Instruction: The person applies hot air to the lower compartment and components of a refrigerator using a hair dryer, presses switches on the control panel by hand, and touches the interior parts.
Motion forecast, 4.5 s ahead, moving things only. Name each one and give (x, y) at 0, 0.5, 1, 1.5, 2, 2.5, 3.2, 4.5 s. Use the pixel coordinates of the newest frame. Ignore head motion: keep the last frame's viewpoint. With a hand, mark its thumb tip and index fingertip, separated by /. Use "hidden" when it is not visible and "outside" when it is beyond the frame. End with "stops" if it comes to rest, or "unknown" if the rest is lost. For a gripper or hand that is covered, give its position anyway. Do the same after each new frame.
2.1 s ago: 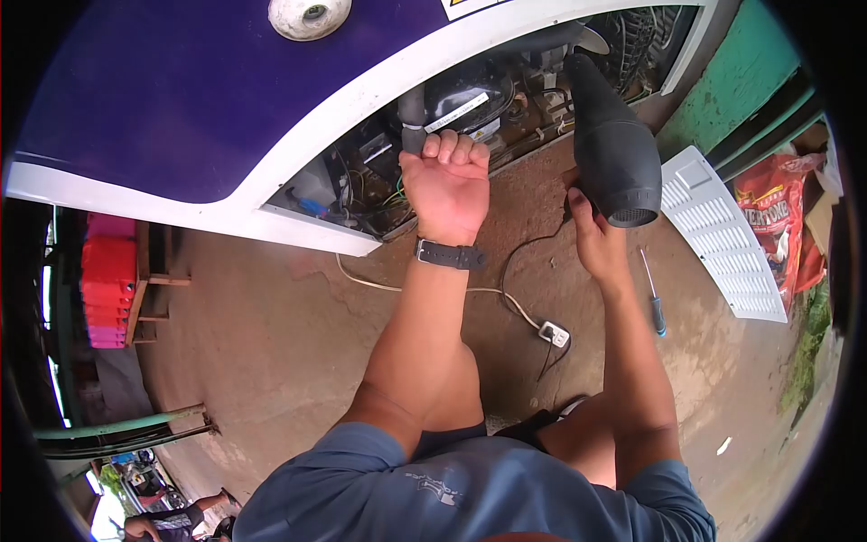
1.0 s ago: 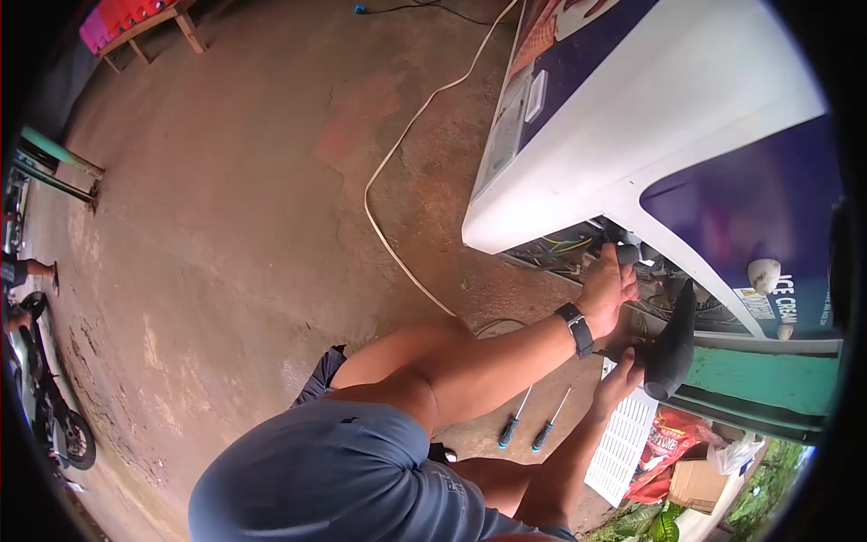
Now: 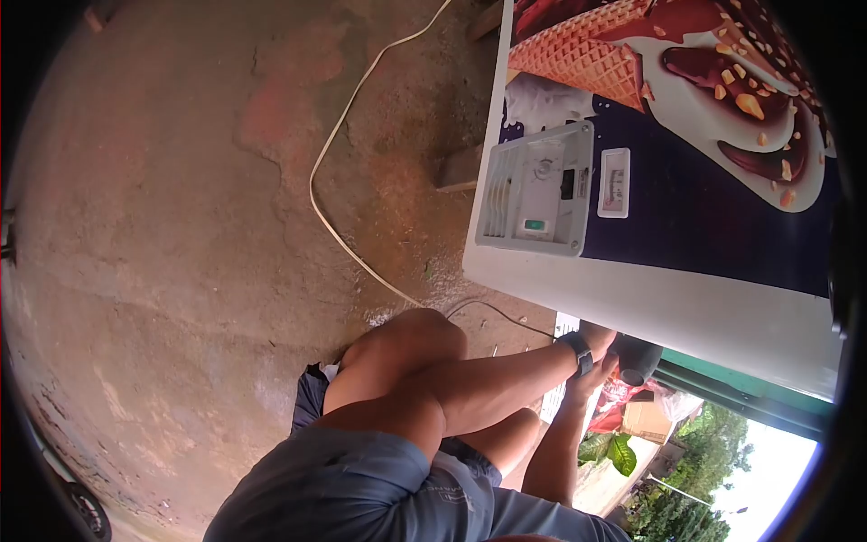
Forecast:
black hair dryer: (637, 360) (630, 343) (615, 336) (629, 355) (624, 378) (623, 395) (632, 385) (627, 381)
left hand: (622, 299)/(620, 314) (617, 283)/(614, 303) (611, 266)/(614, 303) (616, 381)/(599, 399) (513, 132)/(558, 173) (497, 111)/(554, 168) (474, 98)/(528, 135) (534, 154)/(563, 178)
right hand: (601, 348)/(599, 343) (597, 340)/(598, 330) (587, 344)/(586, 337) (597, 353)/(600, 342) (599, 346)/(601, 343) (597, 347)/(597, 341) (609, 341)/(611, 332) (607, 335)/(605, 325)

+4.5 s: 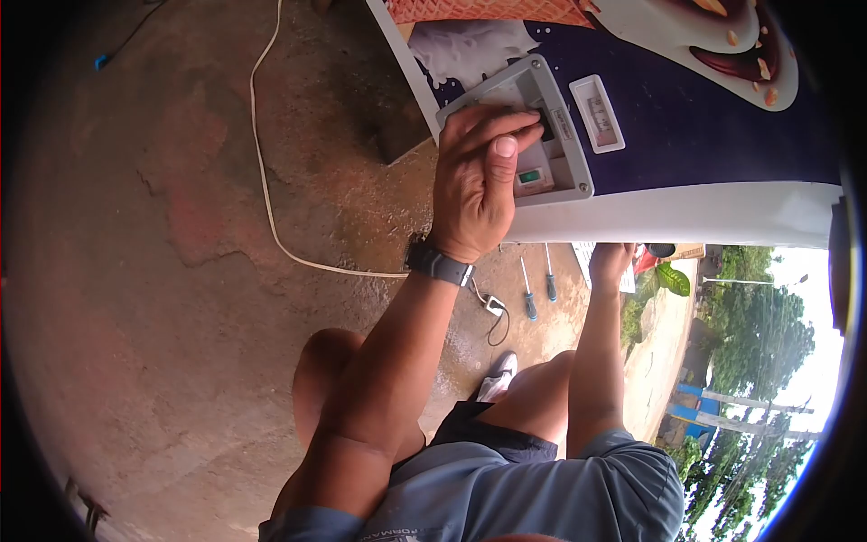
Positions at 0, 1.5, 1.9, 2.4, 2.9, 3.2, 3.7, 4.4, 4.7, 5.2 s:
black hair dryer: (658, 249) hidden hidden (664, 253) (651, 238) (648, 241) (645, 237) (606, 254) (611, 246) (615, 248)
left hand: (515, 141)/(537, 131) (502, 135)/(509, 116) (498, 130)/(506, 112) (494, 124)/(504, 106) (492, 135)/(498, 98) (508, 176)/(500, 134) (627, 241)/(588, 158) (587, 191)/(560, 155) (585, 186)/(559, 147) (581, 187)/(556, 150)
right hand: (621, 218)/(614, 209) (617, 211)/(608, 205) (603, 215)/(604, 214) (615, 218)/(610, 212) (614, 222)/(615, 213) (611, 239)/(617, 222) (611, 245)/(617, 227) (597, 297)/(595, 284) (602, 287)/(602, 272) (608, 287)/(604, 264)

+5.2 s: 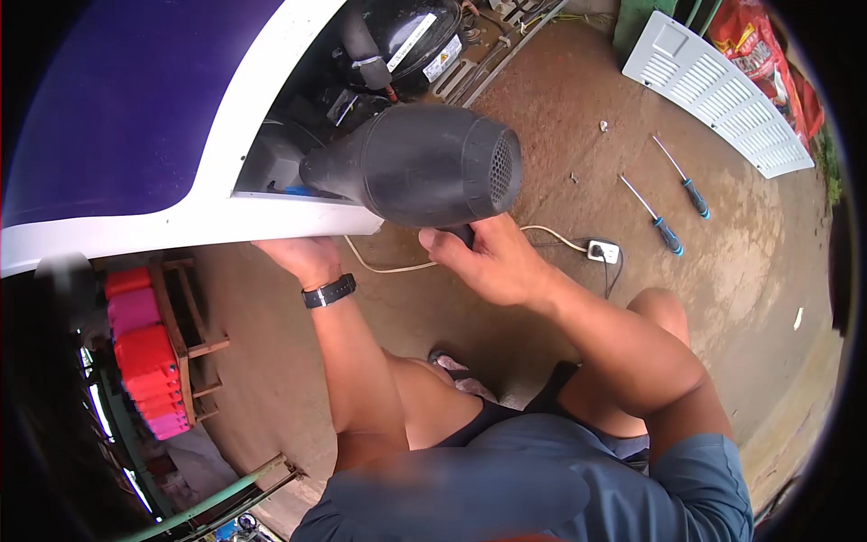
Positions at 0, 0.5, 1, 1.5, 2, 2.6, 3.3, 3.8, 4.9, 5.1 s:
black hair dryer: (423, 165) (415, 166) (411, 180) (376, 201) (373, 221) (372, 213) (320, 240) (373, 193) (423, 130) (432, 119)
left hand: (248, 215)/(254, 190) (247, 215)/(258, 190) (285, 272)/(278, 237) (303, 214)/(359, 160) (315, 221)/(370, 180) (321, 210)/(370, 179) (276, 240)/(330, 176) (288, 224)/(338, 171) (270, 208)/(277, 201) (272, 211)/(276, 204)
right hand: (427, 237)/(417, 201) (414, 242)/(408, 211) (423, 251)/(409, 215) (494, 123)/(477, 124) (435, 49)/(431, 59) (443, 46)/(438, 54) (415, 117)/(413, 110) (426, 240)/(442, 191) (437, 204)/(443, 161) (449, 194)/(453, 151)

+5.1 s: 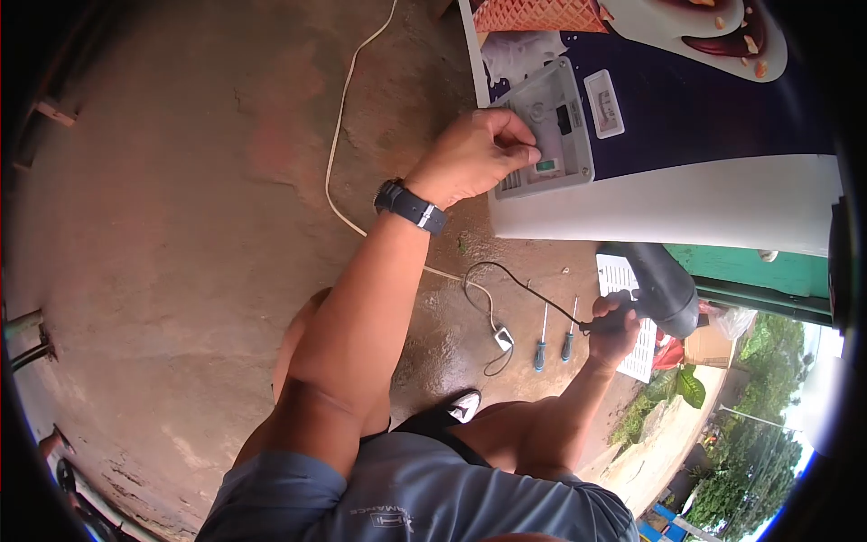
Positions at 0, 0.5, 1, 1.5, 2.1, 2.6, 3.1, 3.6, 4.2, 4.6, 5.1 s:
black hair dryer: (661, 287) (666, 298) (667, 303) (663, 303) (663, 299) (669, 301) (662, 288) (659, 265) (657, 261) stops
left hand: (537, 157)/(528, 148) (515, 151)/(505, 140) (520, 149)/(506, 139) (518, 147)/(505, 138) (516, 145)/(504, 138) (515, 143)/(503, 134) (520, 129)/(509, 126) (527, 119)/(510, 117) (535, 126)/(511, 121) (542, 151)/(517, 125) (539, 159)/(520, 132)
right hand: (633, 313)/(633, 289) (631, 310)/(631, 292) (634, 308)/(634, 291) (632, 307)/(632, 290) (634, 304)/(633, 287) (638, 307)/(634, 291) (630, 295)/(628, 275) (630, 282)/(624, 260) stops

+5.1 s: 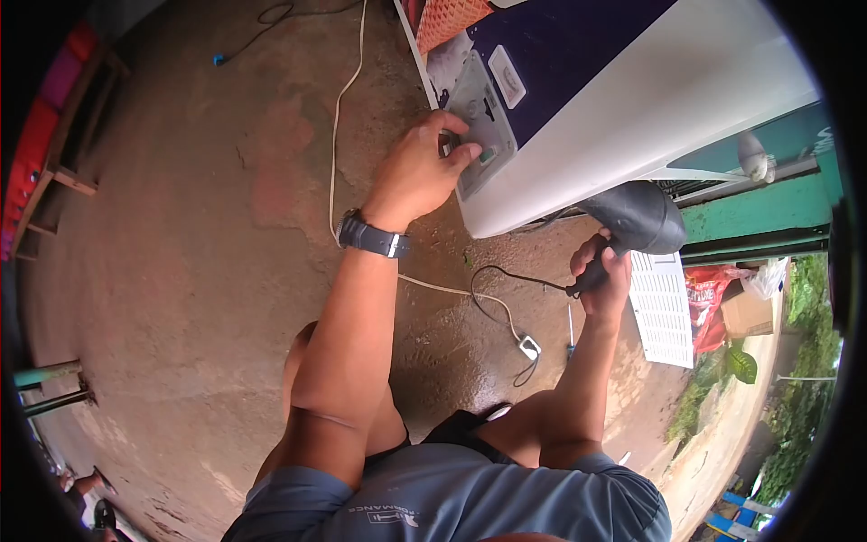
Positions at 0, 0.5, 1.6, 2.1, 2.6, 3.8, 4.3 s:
left hand: (475, 148)/(457, 130) (463, 133)/(461, 124) (555, 137)/(516, 89) (662, 206)/(591, 114) (652, 204)/(561, 112) (640, 200)/(562, 124) (638, 208)/(558, 122)
right hand: (611, 250)/(604, 230) (609, 253)/(603, 231) (615, 253)/(608, 234) (636, 246)/(623, 230) (630, 257)/(625, 227) (621, 265)/(612, 230) (627, 269)/(617, 228)

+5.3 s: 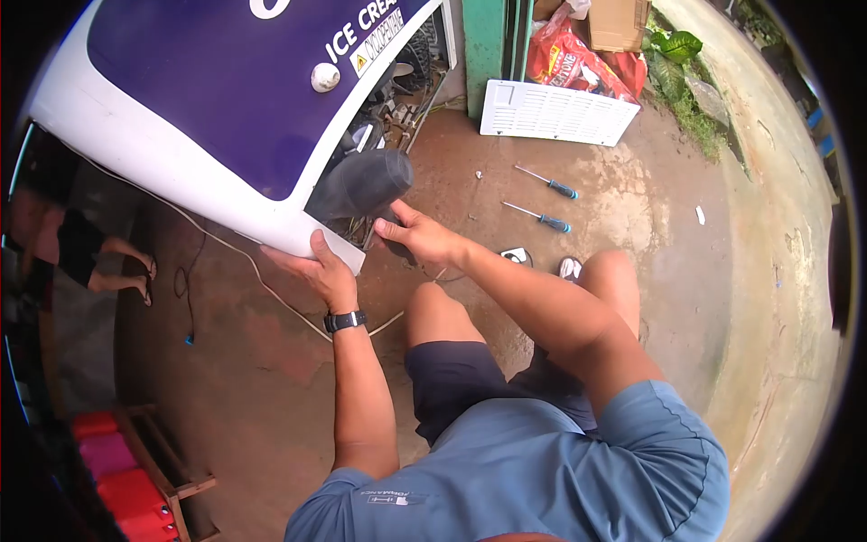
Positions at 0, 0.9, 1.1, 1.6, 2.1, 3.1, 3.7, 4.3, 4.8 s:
black hair dryer: (363, 183) (367, 183) (368, 182) (372, 185) (370, 186) (378, 187) (379, 193) (381, 198) (388, 199)
left hand: (317, 227)/(262, 245) (326, 245)/(284, 257) (325, 247)/(283, 257) (327, 245)/(284, 257) (326, 248)/(285, 256) (327, 249)/(286, 257) (327, 251)/(285, 260) (329, 247)/(281, 255) (348, 256)/(313, 266)
right hand: (375, 221)/(366, 202) (382, 218)/(374, 208) (381, 217)/(373, 210) (387, 219)/(379, 207) (388, 219)/(378, 199) (394, 220)/(385, 201) (396, 228)/(386, 207) (392, 238)/(383, 223) (408, 229)/(396, 211)

